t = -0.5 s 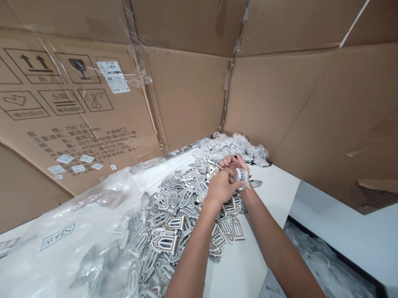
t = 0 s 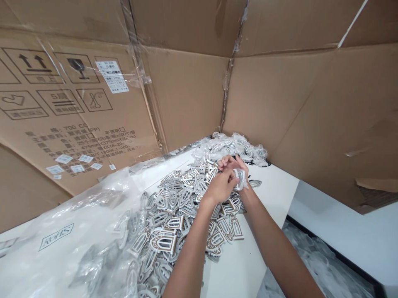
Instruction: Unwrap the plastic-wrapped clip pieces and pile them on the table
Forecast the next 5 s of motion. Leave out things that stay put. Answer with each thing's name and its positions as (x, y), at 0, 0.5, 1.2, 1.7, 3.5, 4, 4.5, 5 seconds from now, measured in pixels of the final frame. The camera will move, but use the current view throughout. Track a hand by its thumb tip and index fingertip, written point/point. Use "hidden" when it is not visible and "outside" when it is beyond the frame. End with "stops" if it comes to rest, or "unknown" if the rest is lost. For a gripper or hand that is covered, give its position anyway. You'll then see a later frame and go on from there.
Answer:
clear plastic wrapper: (240, 179) (221, 161) (211, 179) (216, 157) (316, 219) hidden hidden hidden
silver arched clip: (240, 178) (235, 166) hidden hidden hidden hidden hidden hidden
clear plastic wrapper: hidden hidden hidden hidden hidden hidden (225, 159) (221, 167)
left hand: (238, 179)/(234, 184) (212, 161)/(211, 166) (209, 181)/(201, 185) (214, 161)/(210, 169) (306, 228)/(304, 232) (270, 215)/(270, 214) (227, 173)/(221, 163) (228, 175)/(220, 162)
right hand: (236, 154)/(229, 164) (240, 155)/(237, 159) (222, 164)/(219, 159) (222, 162)/(221, 160) unknown

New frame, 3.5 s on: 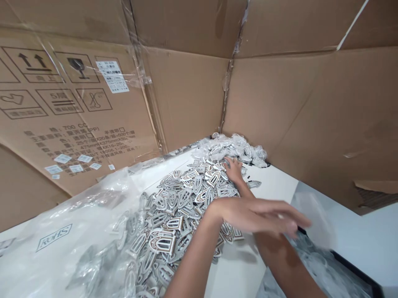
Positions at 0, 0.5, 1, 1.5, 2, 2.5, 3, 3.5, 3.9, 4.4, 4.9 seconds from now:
clear plastic wrapper: hidden hidden (225, 159) (221, 167) (208, 158) (278, 189) hidden hidden hidden hidden hidden
clear plastic wrapper: hidden hidden hidden hidden hidden hidden hidden (232, 155) (233, 165) (210, 153) (205, 156)
silver arched clip: hidden hidden hidden hidden hidden hidden hidden (217, 162) (223, 167) (201, 153) hidden
left hand: (306, 229)/(304, 233) (269, 216)/(270, 215) (227, 174)/(221, 164) (228, 176)/(220, 162) (204, 155)/(206, 158) (267, 212)/(270, 208) (233, 183)/(232, 184) (226, 179)/(214, 159) (235, 178)/(225, 171) (201, 155)/(203, 163) (194, 154)/(197, 157)

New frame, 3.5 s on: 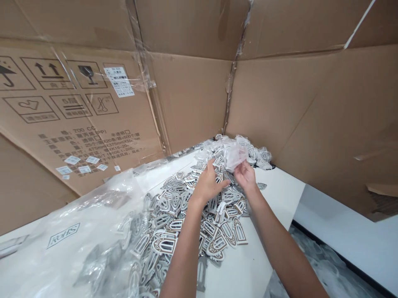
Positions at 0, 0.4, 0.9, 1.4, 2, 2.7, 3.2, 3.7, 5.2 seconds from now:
clear plastic wrapper: (235, 156) (236, 167) (213, 154) (208, 158) (323, 189) hidden hidden hidden hidden
silver arched clip: (220, 164) (227, 168) (204, 155) hidden hidden hidden hidden hidden hidden
clear plastic wrapper: hidden hidden hidden hidden hidden (235, 172) (211, 152) (204, 159) (247, 235)
silver arched clip: hidden hidden hidden hidden hidden (234, 172) (246, 162) hidden hidden
left hand: (229, 181)/(217, 161) (238, 180)/(228, 172) (204, 156)/(206, 164) (197, 155)/(200, 159) (275, 239)/(270, 233) (234, 172)/(231, 172) (210, 159)/(212, 160) (199, 152)/(200, 155) (235, 169)/(225, 165)
right hand: (240, 158)/(241, 153) (238, 161)/(236, 153) (243, 165)/(244, 162) (235, 165)/(239, 160) (249, 156)/(247, 158) (234, 166)/(235, 161) (240, 160)/(241, 162) (248, 168)/(254, 165) (236, 166)/(236, 162)

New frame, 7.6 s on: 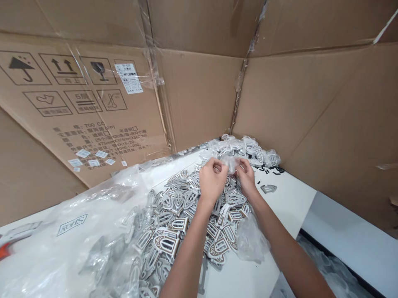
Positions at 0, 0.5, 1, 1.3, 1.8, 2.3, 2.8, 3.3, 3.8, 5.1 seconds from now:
clear plastic wrapper: (251, 240) (251, 240) (251, 240) (251, 240) (263, 245) (328, 215) (312, 241) hidden hidden hidden
clear plastic wrapper: (230, 164) (223, 158) (215, 147) (250, 210) (260, 234) (295, 186) (300, 229) hidden hidden hidden
clear plastic wrapper: hidden hidden hidden (250, 167) (246, 169) (242, 169) (236, 168) (228, 167) (222, 158) (255, 246)
silver arched clip: hidden hidden hidden (251, 167) (247, 170) (242, 170) (237, 171) (232, 171) hidden hidden
left hand: (224, 168)/(225, 169) (216, 159)/(217, 161) (209, 155)/(211, 155) (250, 216)/(250, 222) (262, 229)/(266, 227) (293, 210)/(301, 199) (237, 179)/(234, 173) (230, 171)/(225, 174) (215, 159)/(219, 160) (267, 255)/(265, 238)
right hand: (235, 165)/(237, 160) (242, 164)/(239, 167) (245, 162)/(245, 159) (251, 161)/(252, 159) (248, 162)/(247, 162) unknown

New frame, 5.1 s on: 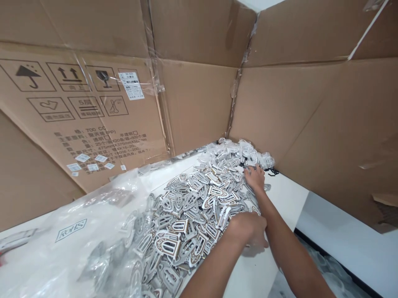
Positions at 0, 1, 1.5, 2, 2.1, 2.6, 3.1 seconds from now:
clear plastic wrapper: (250, 167) (232, 167) (235, 166) (226, 167) (227, 168) (307, 197) (272, 267)
silver arched clip: (250, 169) (234, 172) (237, 166) (257, 170) (256, 170) hidden hidden
left hand: (265, 253)/(263, 237) (234, 171)/(230, 176) (240, 172)/(234, 176) (231, 164)/(227, 169) (229, 162)/(226, 167) (293, 239)/(308, 228) (257, 212)/(257, 204)
right hand: (245, 169)/(246, 168) (236, 176)/(238, 174) (237, 174)/(236, 169) (256, 167)/(254, 168) (254, 168)/(252, 169) (246, 166)/(246, 167) (253, 162)/(256, 159)

